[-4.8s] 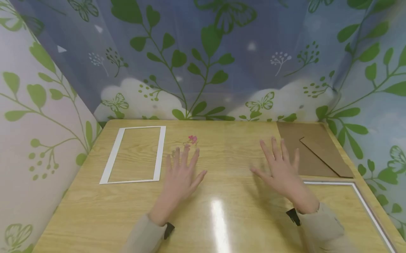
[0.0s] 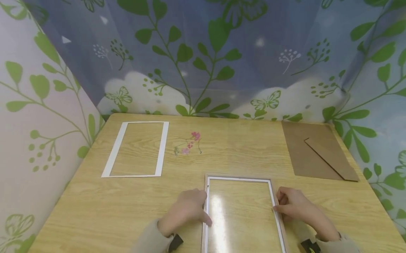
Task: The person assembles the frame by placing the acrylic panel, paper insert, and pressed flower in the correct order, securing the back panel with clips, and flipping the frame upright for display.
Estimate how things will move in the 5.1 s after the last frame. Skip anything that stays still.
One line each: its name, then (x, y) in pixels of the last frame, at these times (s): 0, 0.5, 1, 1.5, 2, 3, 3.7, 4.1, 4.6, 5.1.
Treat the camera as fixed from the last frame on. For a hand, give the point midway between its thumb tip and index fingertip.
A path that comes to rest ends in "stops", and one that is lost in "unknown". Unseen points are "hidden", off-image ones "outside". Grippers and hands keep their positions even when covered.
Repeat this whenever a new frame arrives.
wooden picture frame: (243, 223) (220, 221) stops
left hand: (207, 212) (187, 209) (184, 209) (184, 208) (184, 208) (164, 163) (192, 144) (221, 140) (230, 136) (235, 144)
right hand: (272, 202) (251, 195) (249, 173) (252, 176) (247, 185) (246, 185) unknown

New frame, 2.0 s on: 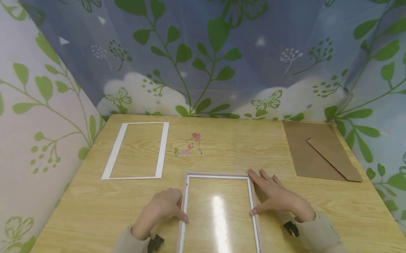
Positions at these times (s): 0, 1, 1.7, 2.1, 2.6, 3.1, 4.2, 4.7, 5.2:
clear acrylic panel: (258, 146) (258, 146) (258, 146) (258, 146) (258, 146) (259, 146) (256, 143) (231, 150) (217, 183)
left hand: (184, 210) (165, 165) (193, 145) (222, 141) (231, 136) (236, 144) (229, 140) (196, 155) (181, 190)

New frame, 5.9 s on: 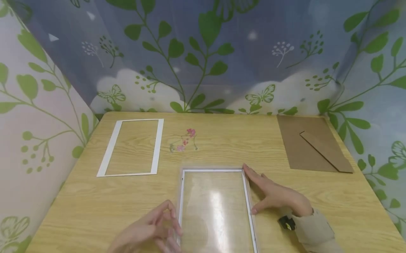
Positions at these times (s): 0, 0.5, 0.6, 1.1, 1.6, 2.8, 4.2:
left hand: (176, 221) (179, 223) (179, 224) (183, 223) (185, 226) (185, 224) (190, 194)

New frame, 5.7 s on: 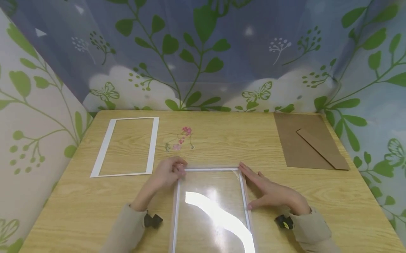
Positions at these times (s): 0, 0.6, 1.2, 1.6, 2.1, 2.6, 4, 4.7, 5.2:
wooden picture frame: (213, 214) (213, 214) (213, 214) (213, 214) (213, 214) (213, 214) (214, 207) (217, 198) (217, 198)
clear acrylic panel: (214, 211) (213, 212) (212, 212) (212, 212) (212, 213) (212, 214) (214, 207) (217, 198) (217, 198)
left hand: (186, 168) (186, 168) (188, 170) (184, 167) (184, 169) (184, 170) (189, 192) (193, 182) (192, 174)
right hand: (242, 182) (238, 172) (239, 172) (237, 172) (234, 173) (232, 173) (236, 182) (238, 173) (238, 174)

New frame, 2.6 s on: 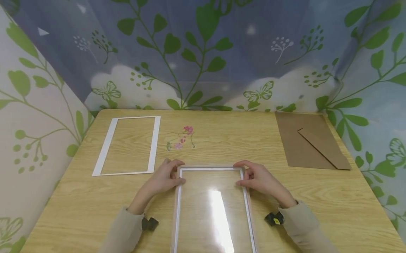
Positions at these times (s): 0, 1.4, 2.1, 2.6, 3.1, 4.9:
wooden picture frame: (213, 214) (216, 206) (218, 197) stops
clear acrylic panel: (213, 213) (216, 206) (218, 197) stops
left hand: (185, 170) (191, 191) (194, 182) (194, 173) (156, 143) unknown
right hand: (233, 172) (238, 181) (239, 173) stops

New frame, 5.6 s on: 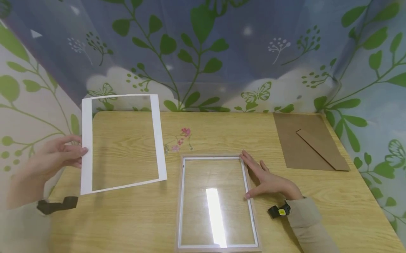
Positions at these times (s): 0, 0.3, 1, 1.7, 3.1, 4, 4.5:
white paper border insert: (123, 143) (144, 146) (196, 184) (213, 198) stops
left hand: (92, 149) (111, 151) (165, 182) (184, 194) (190, 190) (190, 186) (188, 171)

